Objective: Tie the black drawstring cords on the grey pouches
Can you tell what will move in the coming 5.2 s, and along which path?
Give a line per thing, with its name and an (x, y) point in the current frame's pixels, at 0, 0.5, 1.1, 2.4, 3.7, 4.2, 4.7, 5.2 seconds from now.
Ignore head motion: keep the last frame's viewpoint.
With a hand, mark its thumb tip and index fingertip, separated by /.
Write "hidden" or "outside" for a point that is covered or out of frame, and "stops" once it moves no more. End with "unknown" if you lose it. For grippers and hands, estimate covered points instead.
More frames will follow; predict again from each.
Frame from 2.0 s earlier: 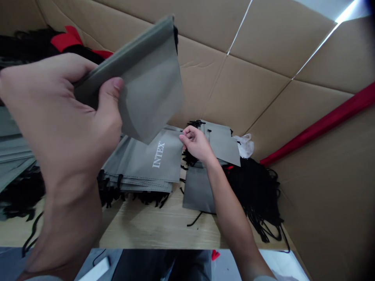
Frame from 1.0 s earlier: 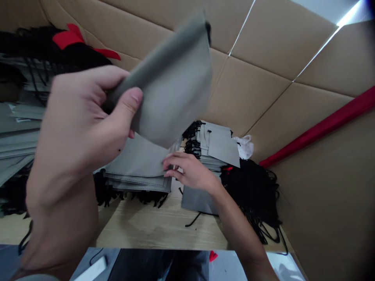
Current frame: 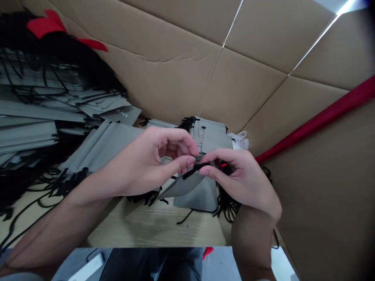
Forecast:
grey pouch with black drawstring: (182, 181) (179, 191) (183, 184) (180, 193) (186, 184) (178, 210) (173, 205) (193, 173)
left hand: (201, 160)/(200, 160) (202, 166)/(203, 163) (203, 158)/(199, 158) (191, 165)/(195, 170) unknown
right hand: (194, 169)/(198, 170) (206, 155)/(206, 156) (207, 161)/(207, 160) (201, 165)/(199, 164) (204, 165)/(199, 167) (204, 170)/(201, 170) (205, 168)/(205, 167) (208, 164)/(202, 169)

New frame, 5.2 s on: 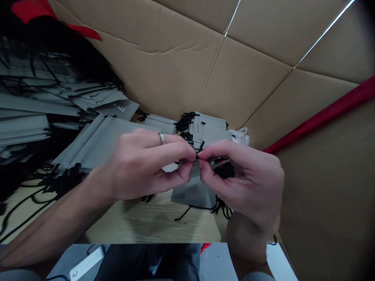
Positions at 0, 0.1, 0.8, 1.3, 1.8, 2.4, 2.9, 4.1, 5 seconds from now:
grey pouch with black drawstring: (190, 170) (192, 173) (186, 183) (178, 177) (177, 178) (179, 175) (179, 184) (170, 190) (168, 195)
left hand: (190, 161)/(193, 167) (189, 163)/(192, 167) (201, 163)/(199, 153) (204, 154)/(212, 143) (201, 147)/(195, 142) (193, 153)/(192, 156) (194, 154)/(193, 158) (199, 160)/(194, 172) (187, 168)/(184, 185)
right hand: (206, 160)/(200, 166) (207, 161)/(201, 166) (210, 153)/(208, 159) (208, 151)/(204, 155) (207, 147)/(205, 153) (208, 149)/(205, 156) (207, 154)/(207, 159) (212, 153)/(214, 151) (200, 173)/(202, 175)

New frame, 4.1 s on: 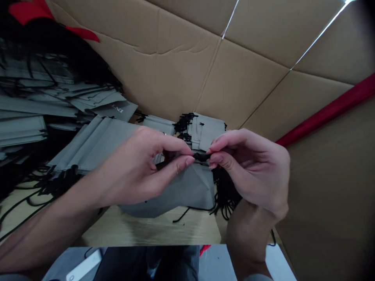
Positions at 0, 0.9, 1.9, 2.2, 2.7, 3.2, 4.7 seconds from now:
grey pouch with black drawstring: (167, 191) (165, 196) (174, 190) (177, 190) (184, 181) (176, 191) (163, 213)
left hand: (197, 161)/(192, 173) (184, 168)/(181, 187) (193, 155)/(194, 159) (191, 159)/(197, 161) (189, 159)/(190, 163) (211, 168)/(198, 174) (186, 169)/(189, 181)
right hand: (209, 153)/(211, 151) (197, 173)/(199, 175) (204, 157)/(203, 156) (205, 157)/(201, 158) (205, 161)/(201, 161) (213, 150)/(213, 153) (207, 165)/(209, 164)

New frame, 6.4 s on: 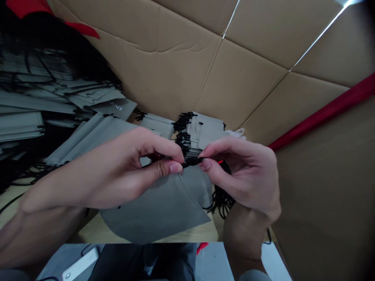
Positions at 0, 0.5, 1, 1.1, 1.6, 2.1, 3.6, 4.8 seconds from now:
grey pouch with black drawstring: (157, 203) (159, 199) (155, 201) (155, 202) (152, 202) (146, 218) (147, 198) (150, 192)
left hand: (182, 164)/(173, 185) (182, 160)/(174, 181) (179, 165)/(169, 182) (181, 164)/(169, 181) (177, 165)/(167, 183) (178, 165)/(163, 186) (178, 156)/(165, 178) (179, 154)/(169, 172)
right hand: (201, 161)/(201, 162) (200, 159)/(202, 158) (206, 160)/(207, 155) (207, 160)/(208, 153) (187, 172)/(190, 167) (186, 188)/(187, 166) (199, 165)/(197, 164) (197, 163)/(193, 159)

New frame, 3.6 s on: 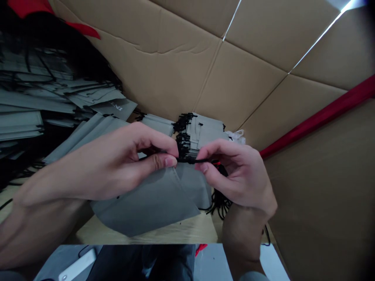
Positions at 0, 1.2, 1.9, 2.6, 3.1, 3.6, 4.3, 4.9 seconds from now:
grey pouch with black drawstring: (146, 199) (149, 192) (149, 191) (146, 197) (142, 201) (147, 193) (140, 197) (138, 221)
left hand: (178, 157)/(165, 179) (179, 155)/(169, 173) (177, 155)/(166, 173) (174, 165)/(162, 181) unknown
right hand: (199, 166)/(196, 165) (196, 164)/(192, 160) (204, 161)/(213, 174) (185, 169)/(186, 165) (195, 175)/(192, 154) (197, 164)/(194, 170) (200, 162)/(195, 167) (184, 207)/(191, 182)

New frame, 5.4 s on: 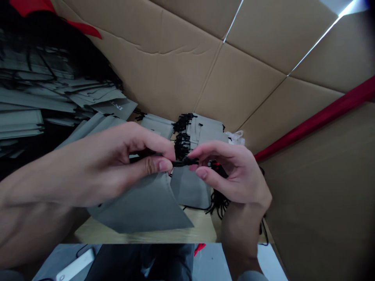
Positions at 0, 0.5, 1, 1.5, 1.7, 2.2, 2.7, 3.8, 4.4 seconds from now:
grey pouch with black drawstring: (141, 200) (144, 191) (146, 197) (136, 228) (161, 197) (168, 197) (166, 202) (159, 211) (155, 202)
left hand: (163, 166)/(159, 172) (174, 155)/(162, 173) (177, 164)/(164, 183) (174, 175)/(160, 195) (185, 163)/(178, 181) (187, 158)/(190, 165) (187, 158)/(189, 171) (187, 155)/(182, 170) (193, 147)/(182, 166)
right hand: (192, 176)/(189, 159) (200, 160)/(193, 161) (185, 176)/(187, 170) (186, 184)/(194, 168) (191, 167)/(193, 160) (190, 164)/(194, 161) (195, 164)/(195, 167) (200, 156)/(204, 150) (202, 156)/(205, 149)

